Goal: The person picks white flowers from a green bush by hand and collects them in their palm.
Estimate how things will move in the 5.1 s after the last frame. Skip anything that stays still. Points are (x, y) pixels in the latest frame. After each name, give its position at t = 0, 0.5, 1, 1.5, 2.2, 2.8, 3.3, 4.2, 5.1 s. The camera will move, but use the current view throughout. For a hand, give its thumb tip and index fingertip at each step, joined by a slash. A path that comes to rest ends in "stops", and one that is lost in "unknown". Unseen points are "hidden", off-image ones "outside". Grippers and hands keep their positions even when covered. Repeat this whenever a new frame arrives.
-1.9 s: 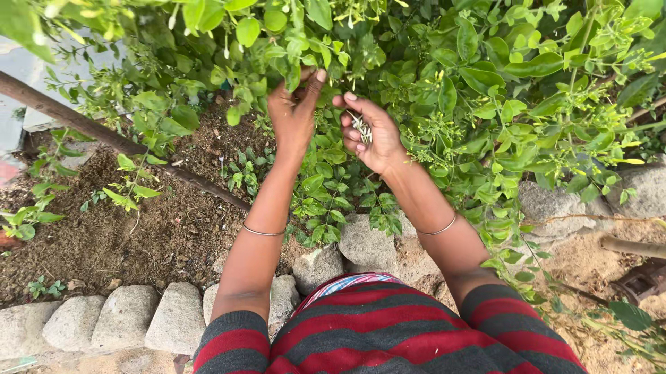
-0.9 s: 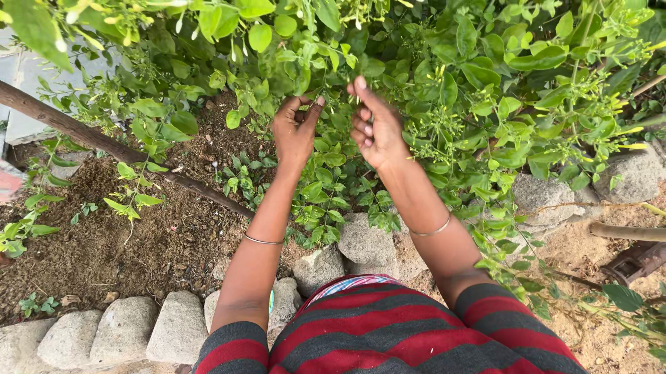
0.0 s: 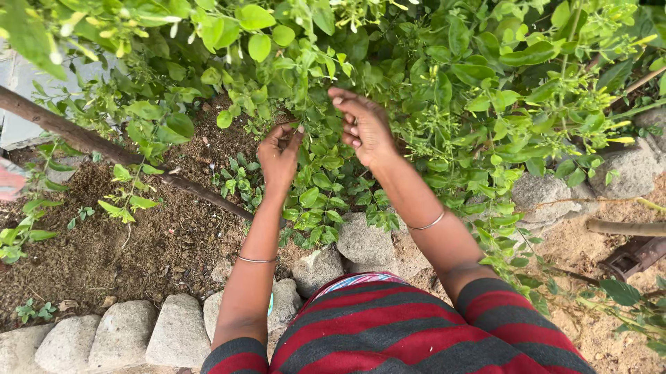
bunch of white flower buds: (355, 126) (353, 156) (352, 184) (365, 212) (355, 223) (321, 165) (287, 108) (284, 108) (272, 127)
left hand: (301, 132)/(298, 127) (302, 134)/(299, 134) (297, 130)/(296, 117) (192, 37)/(200, 28) (211, 46)/(234, 46) (227, 48)/(235, 49) (202, 24)/(226, 26) (217, 32)/(234, 33) (219, 34)/(232, 29)
right hand: (337, 103)/(333, 93) (324, 86)/(326, 82) (341, 155)/(340, 165) (350, 188)/(362, 205) (338, 206)/(349, 216) (311, 129)/(328, 135) (264, 78)/(262, 79) (271, 74)/(257, 77) (269, 95)/(257, 99)

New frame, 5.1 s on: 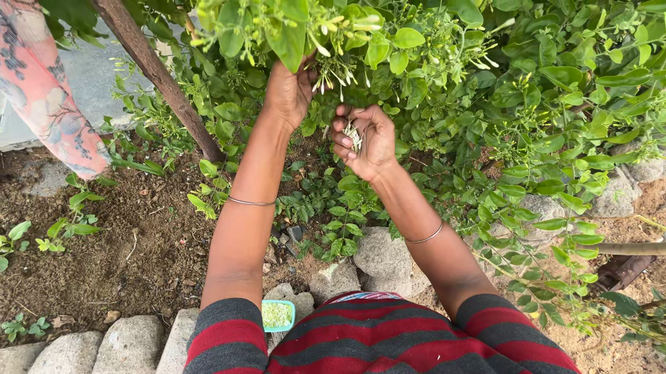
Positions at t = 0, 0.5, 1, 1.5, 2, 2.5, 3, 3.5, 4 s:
bunch of white flower buds: (353, 136) (357, 137) (365, 123) (362, 131) (358, 121) (361, 129) (360, 135) (358, 126) (359, 123)
left hand: (303, 47)/(309, 43) (301, 46)/(305, 43) (290, 46)/(293, 49) (286, 45)/(296, 46) (315, 57)/(310, 49) (323, 59)/(309, 46) (324, 56)/(319, 44) (332, 62)/(331, 55) (326, 61)/(326, 50)
right hand: (356, 106)/(341, 109) (351, 106)/(342, 115) (352, 90)/(343, 97) (356, 102)/(345, 109) (349, 87)/(337, 101) (356, 95)/(343, 107) (349, 105)/(344, 114) (346, 95)/(339, 100) (348, 93)/(337, 96)

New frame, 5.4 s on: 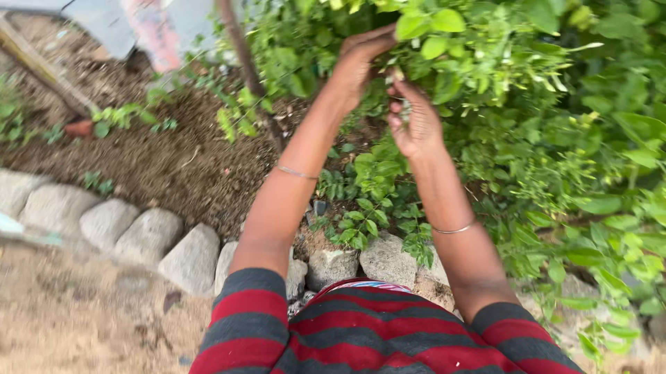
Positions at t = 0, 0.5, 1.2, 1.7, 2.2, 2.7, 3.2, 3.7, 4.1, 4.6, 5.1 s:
bunch of white flower buds: (404, 110) (405, 115) (418, 109) (417, 109) (417, 109) (417, 149) (416, 105) (406, 141) (403, 195) (403, 193) (420, 135)
left hand: (393, 40)/(403, 23) (393, 40)/(404, 30) (398, 31)/(413, 29) (402, 21)/(421, 25) (395, 28)/(412, 30) (422, 27)/(411, 8) (401, 21)/(400, 7) (422, 27)/(409, 12) (434, 58)/(450, 12) (380, 78)/(379, 67) (388, 61)/(394, 57)
right hand: (401, 80)/(400, 77) (409, 79)/(395, 80) (415, 81)/(409, 73) (413, 64)/(426, 82) (419, 81)/(414, 76) (418, 122)/(413, 123) (415, 72)/(408, 69) (409, 116)/(403, 119) (409, 177)/(402, 180) (410, 178)/(399, 175) (420, 110)/(419, 110)

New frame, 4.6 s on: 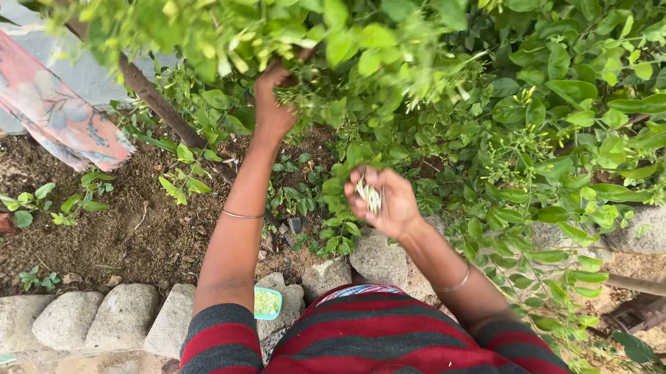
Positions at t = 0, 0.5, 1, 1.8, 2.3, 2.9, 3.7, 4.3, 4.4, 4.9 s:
bunch of white flower buds: (368, 195) (367, 132) (361, 140) (351, 139) (345, 138) (354, 158) (352, 217) (353, 223) (352, 227) (350, 237)
left hand: (311, 83)/(307, 72) (314, 64)/(318, 58) (335, 65)/(316, 43) (309, 62)/(303, 51) (308, 64)/(304, 52) (307, 56)/(284, 48) (281, 19)/outside (279, 142)/(282, 132) (274, 144)/(278, 140) (276, 170)/(288, 161)
right hand: (371, 179)/(359, 179) (360, 109)/(360, 108) (346, 116)/(347, 112) (327, 101)/(324, 101) (337, 111)/(324, 111) (346, 135)/(336, 139) (341, 195)/(337, 208) (346, 207)/(339, 209) (347, 206)/(336, 208) (344, 218)/(338, 205)

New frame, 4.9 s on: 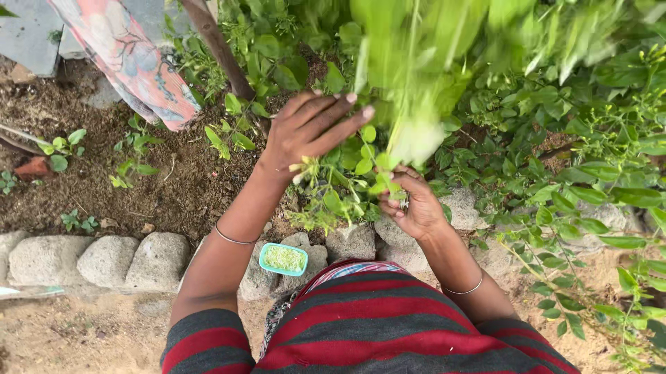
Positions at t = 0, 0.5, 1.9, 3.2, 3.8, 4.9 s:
bunch of white flower buds: (401, 201) (404, 206) (459, 238) hidden (485, 244) (476, 229)
left hand: (343, 120)/(359, 109) (345, 142)/(361, 131) (415, 159)/(425, 142) (440, 163)/(447, 151) (401, 152)/(414, 134) outside
right hand: (396, 180)/(389, 167) (399, 189)/(392, 180) (446, 231)/(434, 226) (458, 222)/(443, 224) (478, 231)/(469, 233) (470, 208)/(462, 219)

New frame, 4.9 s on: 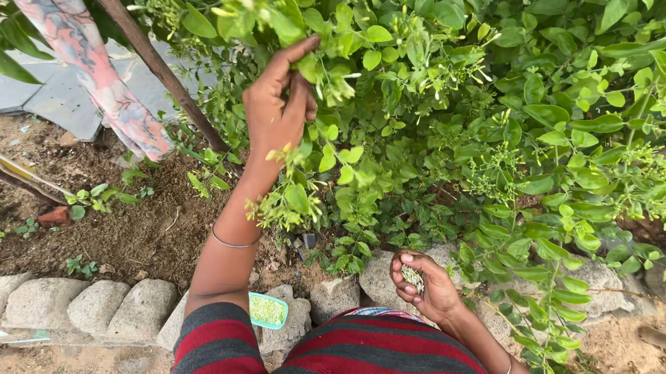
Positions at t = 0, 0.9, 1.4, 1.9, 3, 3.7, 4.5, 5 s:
bunch of white flower buds: (412, 277) (390, 175) (392, 206) hidden hidden (383, 187) hidden hidden
left hand: (307, 77)/(307, 45) (326, 155)/(333, 132) (316, 154)/(324, 134) (317, 156)/(323, 141) (319, 161)/(322, 145) (334, 167)/(335, 148) (346, 198)/(354, 182) (366, 180)/(373, 177)
right hand: (407, 256)/(401, 267) (369, 176)/(372, 167) (384, 186)/(382, 188) (362, 177)/(364, 179) (343, 171)/(339, 174) (380, 152)/(354, 152) (387, 180)/(373, 177) (389, 190)/(379, 192)

